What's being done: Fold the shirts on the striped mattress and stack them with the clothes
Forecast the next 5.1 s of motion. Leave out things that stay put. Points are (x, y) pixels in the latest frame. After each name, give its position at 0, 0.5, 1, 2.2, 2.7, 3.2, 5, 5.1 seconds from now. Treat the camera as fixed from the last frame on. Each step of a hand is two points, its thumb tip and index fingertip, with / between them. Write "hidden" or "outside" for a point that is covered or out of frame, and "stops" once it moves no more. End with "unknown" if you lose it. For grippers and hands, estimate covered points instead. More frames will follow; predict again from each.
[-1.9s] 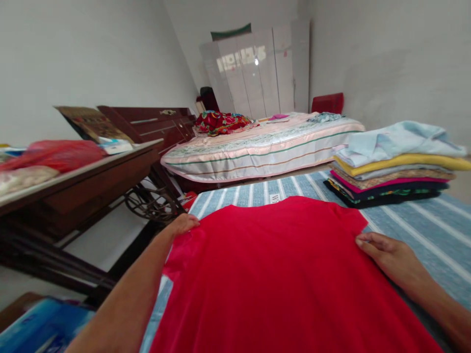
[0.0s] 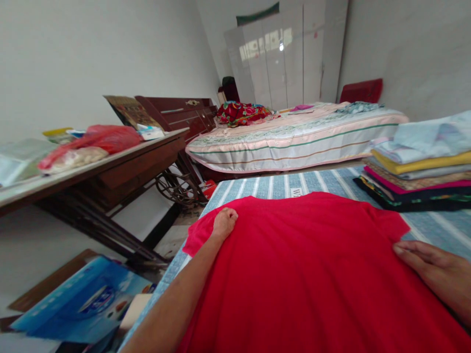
red T-shirt: (305, 273) (301, 271) (291, 265) (311, 255) (300, 259) (319, 281) outside outside
left hand: (235, 217)/(238, 220) (195, 216)/(196, 221) (190, 223)/(188, 223) (326, 179)/(327, 177) (329, 197)/(331, 192) (272, 272)/(265, 251) unknown
right hand: (399, 250)/(395, 252) (396, 247)/(393, 250) (395, 243)/(392, 242) (415, 194)/(415, 193) (401, 211)/(405, 202) (395, 222)/(399, 210) unknown

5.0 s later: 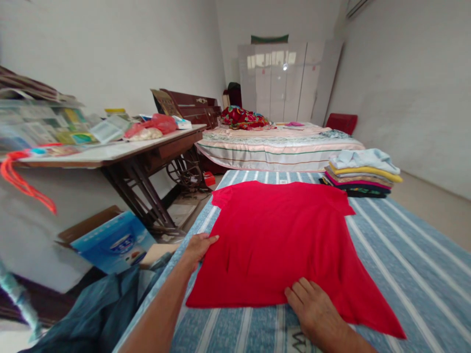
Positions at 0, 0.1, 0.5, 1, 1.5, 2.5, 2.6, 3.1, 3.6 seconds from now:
right hand: (299, 301)/(285, 294) (300, 307)/(286, 301) (291, 322)/(285, 316) (309, 320)/(296, 301) (347, 313)/(333, 299) (363, 333)/(339, 316) (362, 331)/(339, 314) (373, 299)/(368, 293) (381, 295)/(386, 304)

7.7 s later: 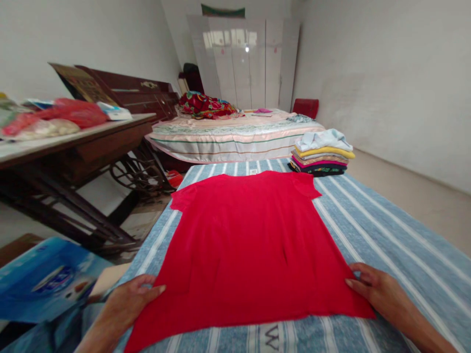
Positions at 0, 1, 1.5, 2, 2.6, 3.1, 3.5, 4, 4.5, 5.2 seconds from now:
red T-shirt: (249, 240) (251, 242) (254, 241) (255, 236) (258, 238) (259, 240) (257, 237) stops
left hand: (170, 282)/(159, 284) (165, 295)/(155, 291) unknown
right hand: (347, 279)/(345, 276) (349, 279)/(347, 271) (351, 279)/(350, 272) (321, 310)/(306, 301) (330, 323)/(307, 309) (323, 315)/(307, 305) (317, 305)/(306, 298) (314, 297)/(304, 292) (314, 297)/(303, 288) (313, 297)/(303, 286)

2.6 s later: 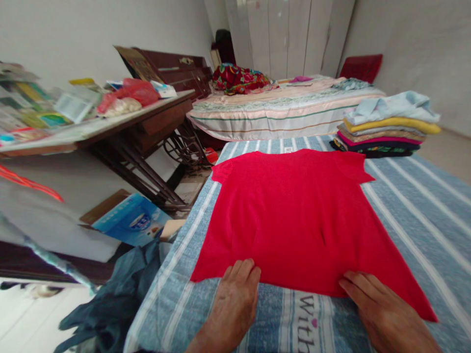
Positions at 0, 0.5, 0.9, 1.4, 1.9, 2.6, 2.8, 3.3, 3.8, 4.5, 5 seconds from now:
left hand: (248, 285)/(260, 277) (252, 288)/(260, 281) (259, 284)/(262, 276) (253, 277)/(261, 269) (254, 271)/(261, 266) (254, 270)/(261, 273) (254, 270)/(262, 272) (252, 272)/(263, 269) (254, 275)/(262, 273) (248, 276)/(261, 272) unknown
right hand: (365, 301)/(338, 283) (358, 293)/(339, 280) (352, 283)/(339, 274) (350, 275)/(337, 268) (350, 275)/(336, 265) (348, 274)/(337, 263) (348, 278)/(339, 265) (360, 291)/(348, 276) (372, 297)/(355, 285) (375, 297)/(351, 286) (375, 295)/(351, 287)

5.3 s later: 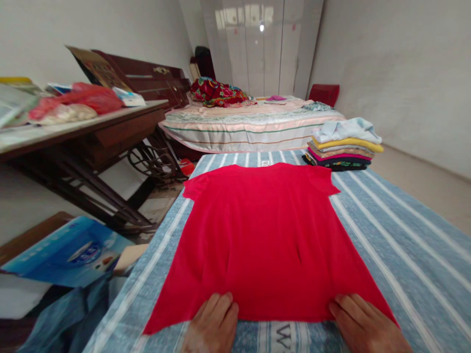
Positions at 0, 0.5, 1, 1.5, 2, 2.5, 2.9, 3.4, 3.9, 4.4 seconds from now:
red T-shirt: (265, 234) (267, 236) (269, 233) (272, 221) (268, 218) (267, 217) (268, 217) (267, 217) (267, 217) (271, 220)
left hand: (228, 320)/(239, 310) (238, 320)/(240, 329) (228, 324)/(235, 332) (207, 248)/(210, 248) (209, 248)/(204, 246) (207, 245)/(206, 246) (205, 243)/(208, 247) (200, 244)/(206, 247) (187, 238)/(194, 242) (200, 243)/(205, 248)
right hand: (352, 321)/(330, 311) (332, 318)/(322, 309) (233, 309)/(234, 306) (224, 321)/(225, 303) (233, 294)/(227, 300) (230, 296)/(227, 300) (229, 305)/(226, 301) (229, 303)/(227, 300) (226, 312)/(227, 302) (223, 323)/(228, 303)

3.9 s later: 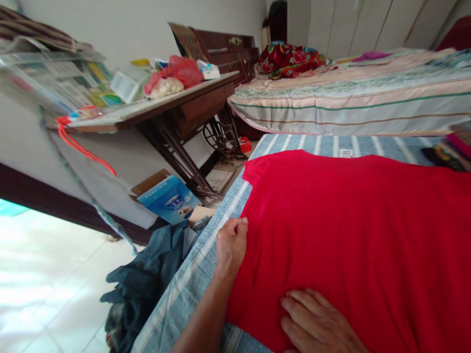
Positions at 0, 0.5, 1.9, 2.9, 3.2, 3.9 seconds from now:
left hand: (245, 222)/(250, 228) (256, 231)/(260, 238) (253, 233)/(259, 239) stops
right hand: outside/(284, 324) outside/(284, 325) (286, 351)/(285, 325) (285, 350)/(284, 325) (287, 351)/(285, 326) (283, 348)/(284, 325)

